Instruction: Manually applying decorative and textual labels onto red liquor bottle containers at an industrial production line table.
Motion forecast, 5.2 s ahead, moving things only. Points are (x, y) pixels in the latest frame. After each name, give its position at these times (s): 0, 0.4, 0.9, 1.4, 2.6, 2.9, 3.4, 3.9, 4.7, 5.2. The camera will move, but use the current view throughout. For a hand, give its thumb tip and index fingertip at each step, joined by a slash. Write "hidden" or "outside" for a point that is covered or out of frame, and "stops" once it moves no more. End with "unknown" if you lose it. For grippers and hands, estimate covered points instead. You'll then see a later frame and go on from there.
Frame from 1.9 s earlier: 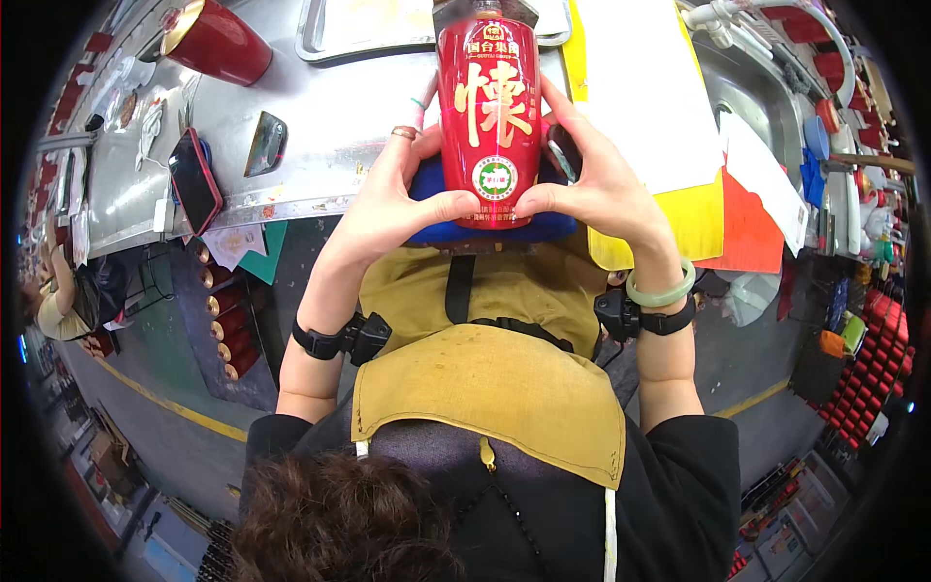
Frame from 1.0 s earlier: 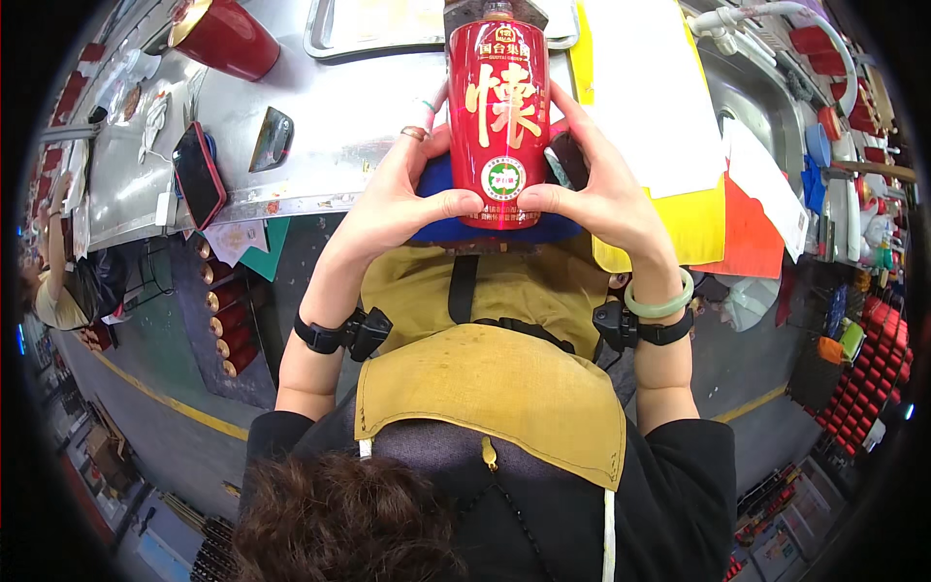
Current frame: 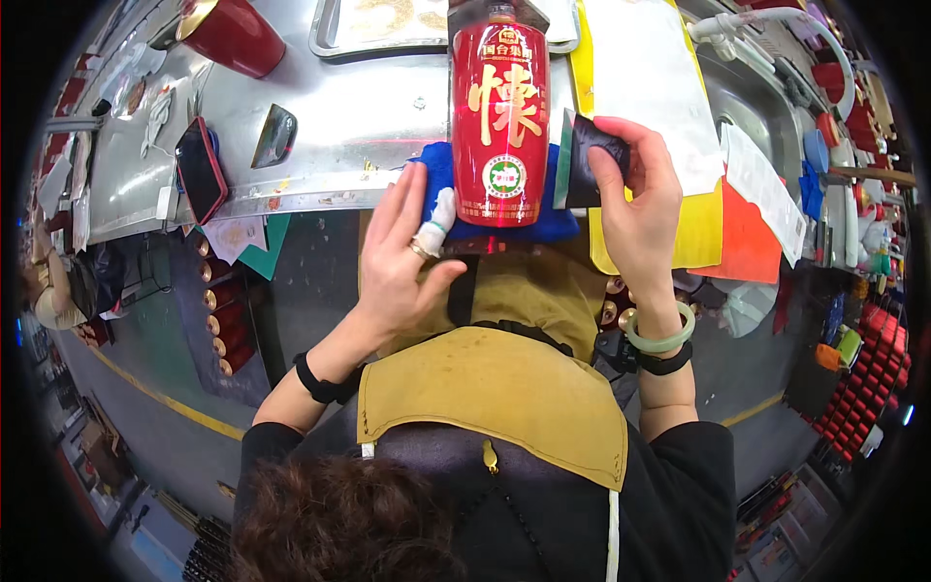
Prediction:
black squeegee with teal edge: (586, 162) (600, 146) (573, 157) (573, 158) (495, 161) (512, 74) (555, 79) (568, 158) (576, 168) (569, 184)
left hand: (461, 258)/(454, 190) (456, 149)/(468, 123) (484, 182)/(454, 113) (476, 187)/(449, 116) (402, 95)/(435, 74) (409, 66)/(458, 65) (450, 107)/(450, 74) (479, 191)/(444, 108) (477, 202)/(452, 114) (488, 214)/(467, 123)
right hand: (591, 154)/(598, 124) (607, 137)/(605, 110) (511, 176)/(544, 97) (525, 169)/(549, 98) (517, 167)/(505, 136) (538, 87)/(519, 61) (556, 68)/(572, 29) (573, 140)/(583, 111) (515, 207)/(546, 120) (575, 174)/(582, 139)

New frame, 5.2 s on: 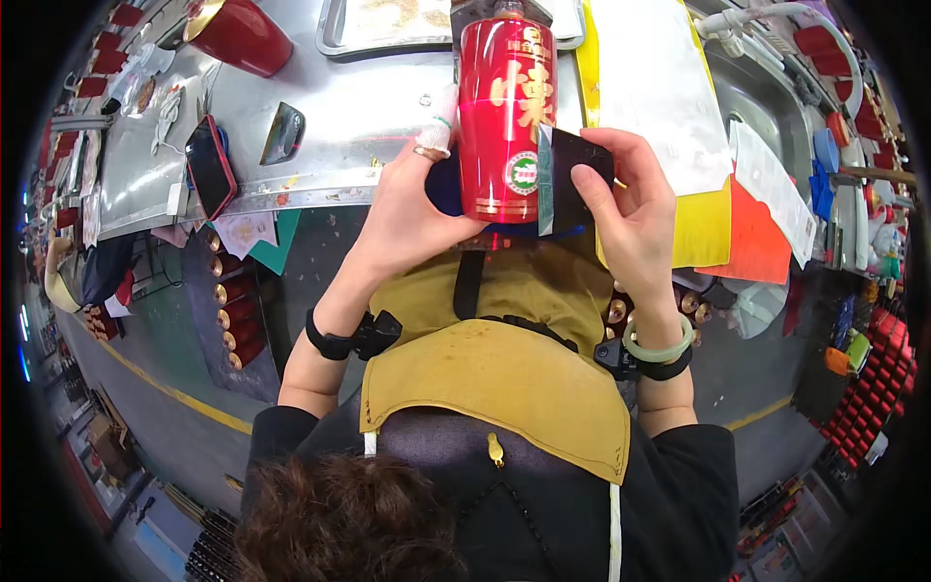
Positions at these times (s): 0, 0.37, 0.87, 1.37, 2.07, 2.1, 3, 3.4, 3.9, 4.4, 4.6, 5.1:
black squeegee with teal edge: (570, 180) (537, 200) (484, 272) outside (512, 37) outside outside (516, 172) (502, 202) (533, 63) (543, 15) (516, 162)
left hand: (491, 211)/(469, 121) (476, 206)/(454, 105) (502, 203)/(452, 107) (482, 211)/(432, 119) (492, 218)/(442, 117) (498, 218)/(442, 114) (481, 206)/(447, 114) (484, 206)/(449, 118) (487, 205)/(457, 123) (474, 213)/(441, 125) (477, 204)/(443, 114) (477, 200)/(444, 118)
right hand: (577, 170)/(583, 136) (537, 195)/(537, 159) (533, 270)/(514, 257) (532, 43)/(527, 16) (536, 79)/(526, 58) (549, 11)/outside outside (533, 208)/(502, 213) (521, 214)/(511, 185) (504, 249)/(483, 243) (551, 35)/(547, 19) (537, 196)/(528, 183)

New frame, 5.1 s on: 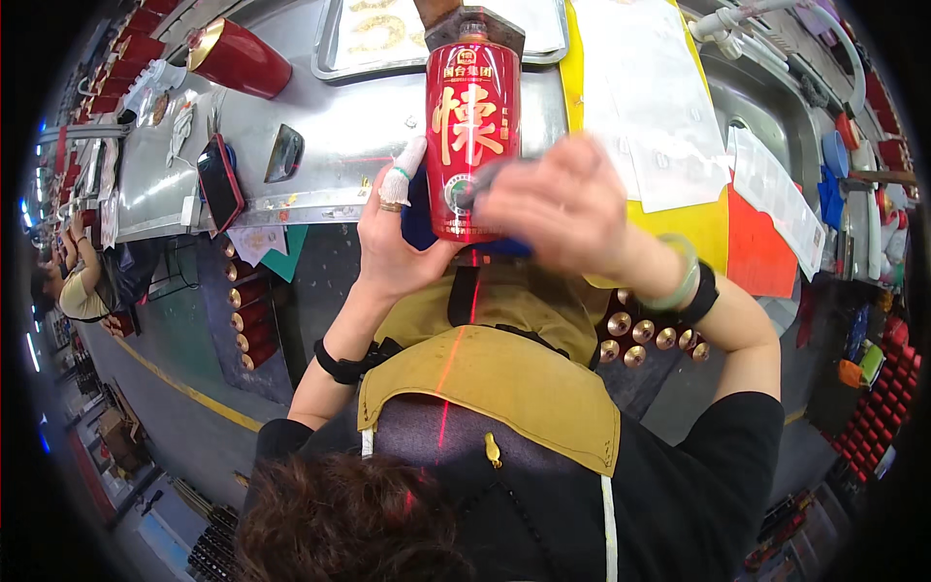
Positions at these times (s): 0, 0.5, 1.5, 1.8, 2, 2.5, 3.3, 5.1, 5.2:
red liquor bottle with gold lettering: (473, 138) (480, 135) (478, 143) (471, 139) (470, 141) (468, 135) (441, 147) (478, 143) (478, 142)
black squeegee with teal edge: (482, 183) (464, 220) (650, 113) (616, 170) (536, 225) (687, 192) (814, 218) (554, 59) (570, 52)
left hand: (459, 217)/(421, 141) (463, 229)/(425, 154) (496, 150)/(453, 121) (490, 120)/(443, 86) (445, 121)/(440, 94) (466, 220)/(459, 145) (451, 222)/(401, 157) (487, 146)/(454, 103) (485, 141)/(457, 101)
right hand: (505, 215)/(491, 204) (481, 226)/(472, 196) (666, 91)/(643, 56) (558, 160)/(581, 130) (494, 245)/(517, 144) (677, 188)/(678, 172) (810, 216)/(815, 207) (511, 76)/(517, 32) (522, 62)/(535, 20)

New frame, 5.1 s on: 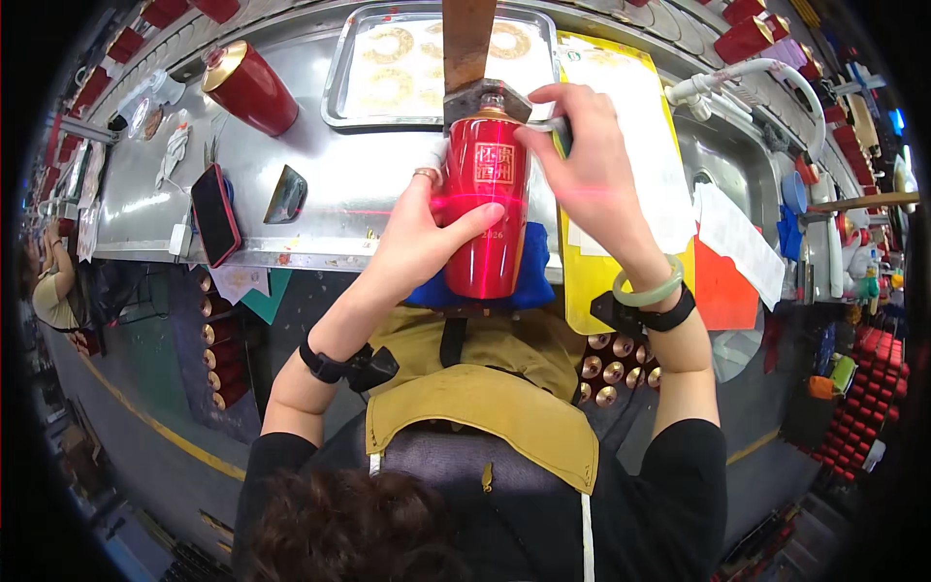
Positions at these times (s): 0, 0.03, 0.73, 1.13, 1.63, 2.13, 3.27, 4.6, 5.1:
red liquor bottle with gold lettering: (486, 205) (487, 205) (487, 205) (488, 208) (488, 205) (487, 208) (445, 188) (515, 176) (512, 179)
black squeegee with teal edge: (561, 135) (574, 129) (561, 167) (562, 182) (557, 187) (556, 189) hidden (574, 206) (571, 207)
left hand: (497, 210)/(463, 165) (497, 206)/(466, 163) (500, 220)/(472, 161) (495, 215)/(471, 158) (499, 220)/(466, 160) (498, 224)/(466, 164) (413, 187)/(414, 155) unknown
right hand: (522, 148)/(532, 107) (532, 135)/(548, 97) (499, 161)/(524, 124) (510, 167)/(532, 132) (501, 179)/(532, 134) (503, 179)/(531, 137) (463, 143)/(484, 110) (561, 157)/(558, 124) (559, 156)/(555, 124)

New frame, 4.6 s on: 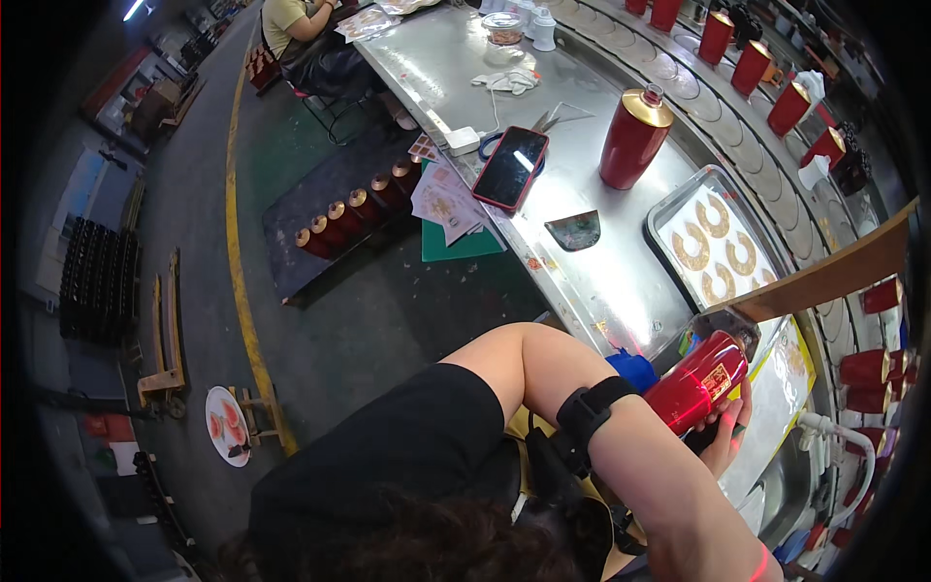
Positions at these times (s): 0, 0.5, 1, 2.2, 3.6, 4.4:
red liquor bottle with gold lettering: (697, 383) (694, 383) (693, 396) (678, 388) stops
black squeegee with teal edge: (706, 434) (704, 432) (708, 448) (726, 407) (725, 409) (722, 421)
right hand: (733, 401)/(744, 377) (732, 399)/(743, 376) (734, 408)/(747, 385) (714, 374)/(735, 359) (715, 376)/(735, 361) (739, 421)/(747, 404)

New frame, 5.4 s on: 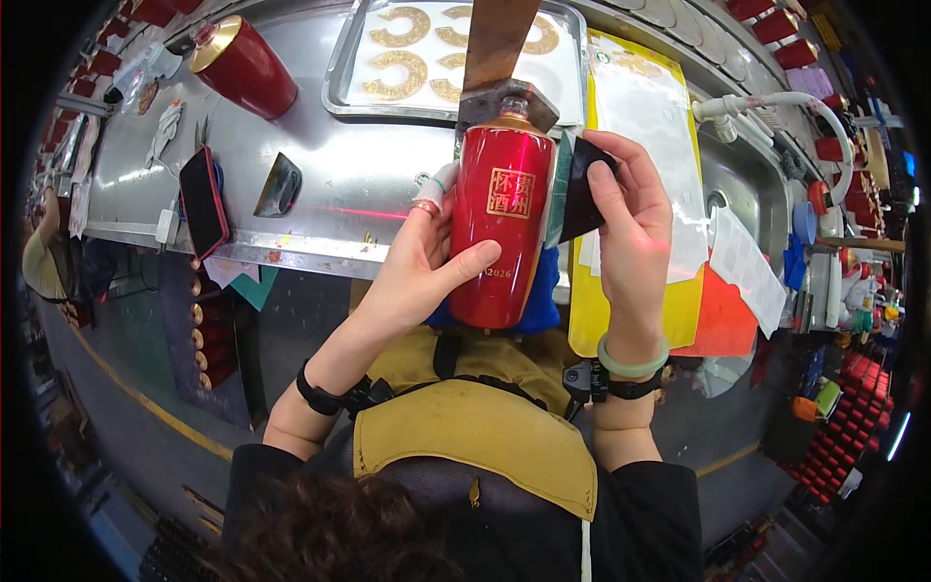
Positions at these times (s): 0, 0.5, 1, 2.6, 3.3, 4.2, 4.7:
black squeegee with teal edge: (579, 189) (540, 292) (524, 323) (612, 308) (570, 322) hidden hidden
dark glossy curved scraper: (278, 186) (278, 186) (278, 186) (530, 264) (514, 223) (519, 315) (517, 314)
left hand: (497, 246)/(462, 167) (493, 240)/(463, 170) (499, 244)/(473, 174) (471, 291)/(491, 303) (519, 289)/(498, 236) (496, 252)/(459, 166) (493, 252)/(455, 160)
right hand: (591, 169)/(585, 139) (547, 273)/(545, 240) (524, 303)/(528, 277) (585, 263)/(555, 239) (494, 302)/(538, 252) (529, 290)/(530, 282) (531, 287)/(533, 284)

